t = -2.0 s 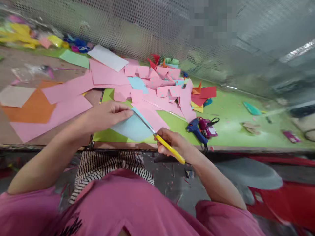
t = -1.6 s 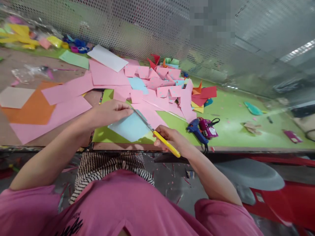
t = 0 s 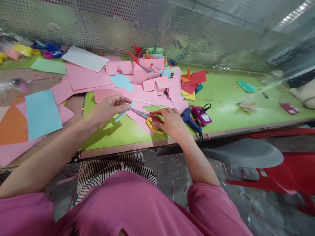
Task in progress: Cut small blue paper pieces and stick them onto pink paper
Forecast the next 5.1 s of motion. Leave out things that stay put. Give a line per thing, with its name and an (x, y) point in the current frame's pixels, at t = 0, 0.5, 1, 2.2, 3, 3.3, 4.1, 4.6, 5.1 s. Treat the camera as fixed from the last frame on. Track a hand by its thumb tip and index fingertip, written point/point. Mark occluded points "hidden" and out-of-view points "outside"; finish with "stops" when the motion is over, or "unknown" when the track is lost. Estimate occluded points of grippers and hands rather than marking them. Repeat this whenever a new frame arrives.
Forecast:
scissors with yellow and red handles: (149, 117) (159, 116) (159, 116) (159, 116) (159, 116) (159, 116) (149, 118) (150, 117) (144, 117)
narrow light blue paper strip: (125, 111) (117, 106) (120, 102) (122, 101) (118, 98) (127, 105) (117, 101) (113, 95) (115, 95)
left hand: (131, 105)/(129, 105) (120, 97)/(117, 100) (120, 101)/(118, 104) (121, 105)/(122, 108) (119, 102)/(115, 102) (126, 110)/(125, 108) (120, 102)/(117, 104) (119, 102)/(116, 97) (117, 102)/(116, 94)
right hand: (153, 121)/(154, 113) (123, 111)/(115, 115) (119, 105)/(124, 106) (124, 95)/(127, 99) (122, 106)/(126, 110) (126, 111)/(132, 115) (159, 120)/(156, 114) (155, 123)/(158, 119) (135, 129)/(143, 124)

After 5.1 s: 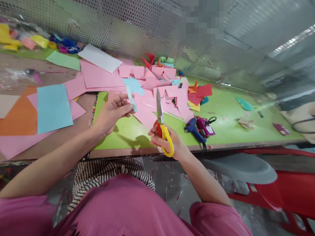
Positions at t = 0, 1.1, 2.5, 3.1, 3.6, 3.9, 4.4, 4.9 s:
scissors with yellow and red handles: (161, 125) hidden (155, 101) (151, 125) stops
narrow light blue paper strip: (131, 99) (129, 99) (136, 106) (126, 95) (124, 94) (125, 94) (125, 95) (127, 96)
left hand: (134, 106)/(132, 98) (137, 107)/(130, 109) (139, 114)/(138, 112) (135, 104)/(129, 105) (135, 105)/(129, 106) (135, 105)/(129, 107) (137, 106)/(130, 108) (134, 103)/(127, 103)

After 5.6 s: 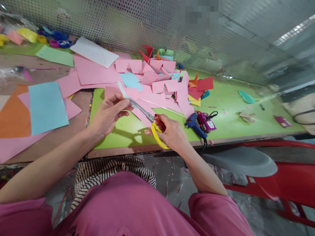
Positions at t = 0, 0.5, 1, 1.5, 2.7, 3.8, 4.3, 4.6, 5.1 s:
narrow light blue paper strip: (124, 92) (124, 94) (126, 95) (127, 96) (125, 96) (124, 96) (126, 97) (126, 97) (127, 99)
left hand: (132, 101)/(123, 102) (132, 101)/(124, 103) (133, 103)/(126, 105) (135, 103)/(128, 106) (134, 104)/(127, 107) (135, 105)/(127, 107) (135, 106)/(128, 108) (134, 104)/(127, 108) (137, 107)/(130, 110)

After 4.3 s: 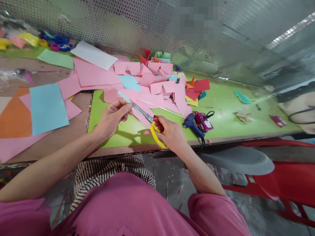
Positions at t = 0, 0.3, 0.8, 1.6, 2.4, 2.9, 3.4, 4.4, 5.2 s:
scissors with yellow and red handles: (152, 121) (152, 122) (151, 121) (150, 121) (170, 123) stops
narrow light blue paper strip: (125, 97) (124, 97) (126, 99) (128, 101) (128, 100) (129, 100) (134, 104) (139, 105) (137, 112)
left hand: (134, 105)/(127, 108) (132, 104)/(126, 108) (135, 107)/(129, 110) (136, 109)/(130, 112) (134, 105)/(127, 108) (134, 102)/(133, 105) (136, 106)/(133, 110) (139, 112)/(135, 115) (138, 115)/(134, 118)
right hand: (146, 126)/(152, 123) (144, 127)/(152, 124) (143, 126)/(150, 121) (144, 126)/(150, 122) (166, 116)/(168, 109) (144, 108)/(141, 113) (134, 111)/(133, 111) (136, 105)/(137, 109) (139, 107)/(140, 111)

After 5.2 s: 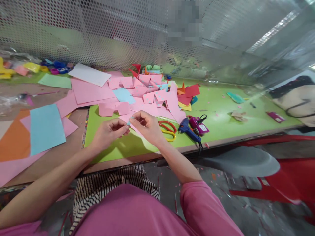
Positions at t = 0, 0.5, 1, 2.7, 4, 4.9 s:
narrow light blue paper strip: (129, 123) (128, 132) (121, 148) (119, 146) (120, 148) (125, 153)
left hand: (130, 126)/(127, 129) (125, 135)/(122, 135) (115, 150)/(112, 150) (114, 147)/(112, 145) (109, 139)/(108, 140) (130, 157)/(122, 154)
right hand: (130, 119)/(132, 123) (132, 132)/(134, 135) (123, 150)/(128, 149) (122, 152)/(125, 150) (123, 155)/(127, 155) (129, 159)/(124, 160)

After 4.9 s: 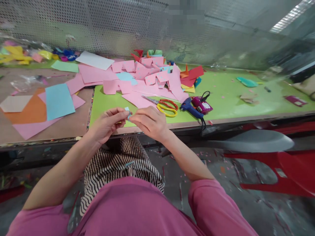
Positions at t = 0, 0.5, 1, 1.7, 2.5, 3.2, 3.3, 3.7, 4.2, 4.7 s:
narrow light blue paper strip: (128, 113) (129, 115) (130, 118) (130, 120) (133, 115) (131, 121) (131, 120) (132, 120) (132, 119) (132, 125)
left hand: (132, 113)/(126, 115) (130, 118)/(129, 119) (128, 120)/(129, 122) (129, 124)/(129, 126) (135, 119)/(132, 118) (130, 123)/(127, 124) (126, 119)/(124, 121) (130, 119)/(127, 123) (129, 118)/(126, 121) (132, 124)/(127, 126)
right hand: (132, 120)/(128, 121) (130, 116)/(133, 118) (128, 118)/(134, 119) (128, 121)/(132, 120) (134, 115)/(136, 117) (130, 122)/(136, 123) (131, 121)/(136, 123) (131, 121)/(135, 122) (134, 117)/(136, 122) (135, 125)/(132, 126)

